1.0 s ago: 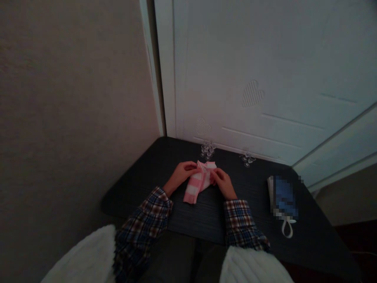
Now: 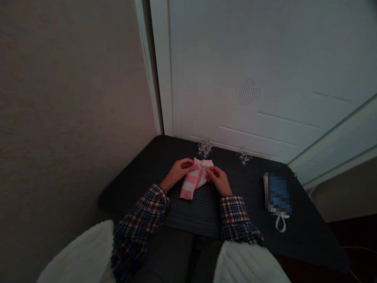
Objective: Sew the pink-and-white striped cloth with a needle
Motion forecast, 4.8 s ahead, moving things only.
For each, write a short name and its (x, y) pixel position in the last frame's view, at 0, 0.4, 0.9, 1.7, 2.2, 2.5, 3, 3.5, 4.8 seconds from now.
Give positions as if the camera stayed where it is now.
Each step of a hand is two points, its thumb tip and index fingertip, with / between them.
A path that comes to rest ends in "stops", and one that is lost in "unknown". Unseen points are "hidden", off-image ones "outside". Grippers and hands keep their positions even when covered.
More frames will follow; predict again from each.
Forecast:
right hand: (208, 171)/(206, 172) (209, 170)/(207, 171) (209, 173)/(208, 167) (206, 175)/(206, 168) (203, 175)/(203, 172) (203, 175)/(202, 174) (202, 177)/(202, 174) (205, 175)/(204, 169) (206, 174)/(205, 168)

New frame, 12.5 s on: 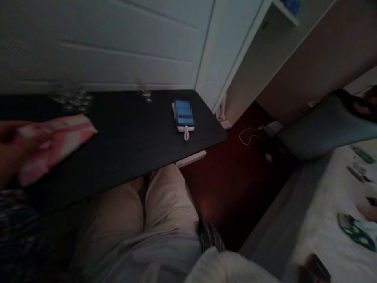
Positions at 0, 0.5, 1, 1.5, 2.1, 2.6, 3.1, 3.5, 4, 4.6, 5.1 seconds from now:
pink-and-white striped cloth: hidden (53, 146) (50, 149) (38, 157) (35, 156) (40, 154) (40, 155) (38, 153) (34, 156) (32, 158) (34, 159)

